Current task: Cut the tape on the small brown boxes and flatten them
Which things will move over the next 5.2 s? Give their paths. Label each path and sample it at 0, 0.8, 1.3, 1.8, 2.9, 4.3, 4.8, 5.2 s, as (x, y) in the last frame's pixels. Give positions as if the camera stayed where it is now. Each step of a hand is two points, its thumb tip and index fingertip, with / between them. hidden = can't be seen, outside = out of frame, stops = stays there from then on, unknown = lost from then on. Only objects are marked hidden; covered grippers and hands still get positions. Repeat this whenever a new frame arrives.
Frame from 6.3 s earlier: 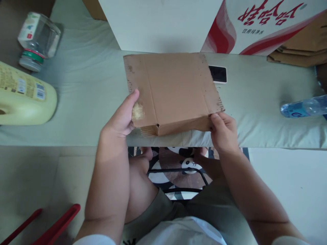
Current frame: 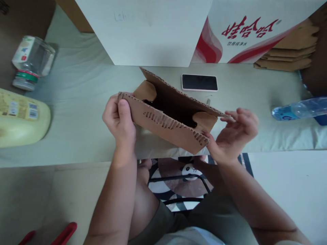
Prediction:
left hand: (119, 96)/(134, 100) (131, 99)/(134, 90) (134, 99)/(136, 90) (132, 97)/(134, 91) (134, 102)/(142, 93) (140, 99)/(144, 93) (138, 100)/(144, 93) (131, 100)/(139, 93)
right hand: (203, 134)/(228, 115) (209, 135)/(197, 125) (209, 135)/(196, 125) (210, 135)/(196, 125) (207, 139)/(195, 127) (209, 134)/(201, 124) (210, 134)/(201, 122) (212, 131)/(208, 110)

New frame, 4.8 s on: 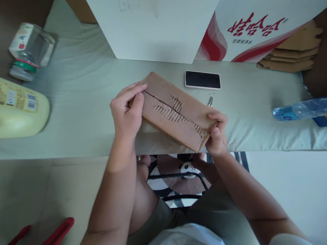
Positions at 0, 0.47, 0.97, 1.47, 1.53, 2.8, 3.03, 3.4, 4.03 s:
small brown box with torn flaps: (175, 112) (175, 111) (159, 95) (191, 88) (191, 87) (180, 112) (178, 116) stops
white utility knife: (211, 102) (211, 102) (211, 102) (211, 102) (211, 102) (211, 102) (210, 113) (219, 112) hidden
left hand: (141, 94)/(148, 86) (134, 93)/(143, 86) (111, 89)/(115, 79) (151, 91)/(157, 110) (160, 98)/(159, 119) unknown
right hand: (213, 130)/(205, 118) (215, 128)/(212, 107) (197, 121)/(187, 113) (207, 129)/(210, 102) (211, 128)/(213, 101) (212, 116)/(208, 111) (198, 123)/(200, 115) (221, 121)/(210, 114) unknown

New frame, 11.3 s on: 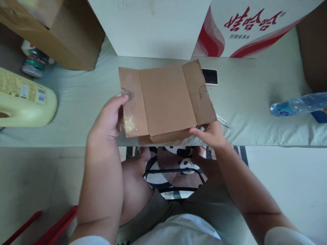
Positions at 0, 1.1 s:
small brown box with torn flaps: (166, 102) (160, 110)
right hand: (187, 130)/(190, 118) (210, 125)/(209, 131)

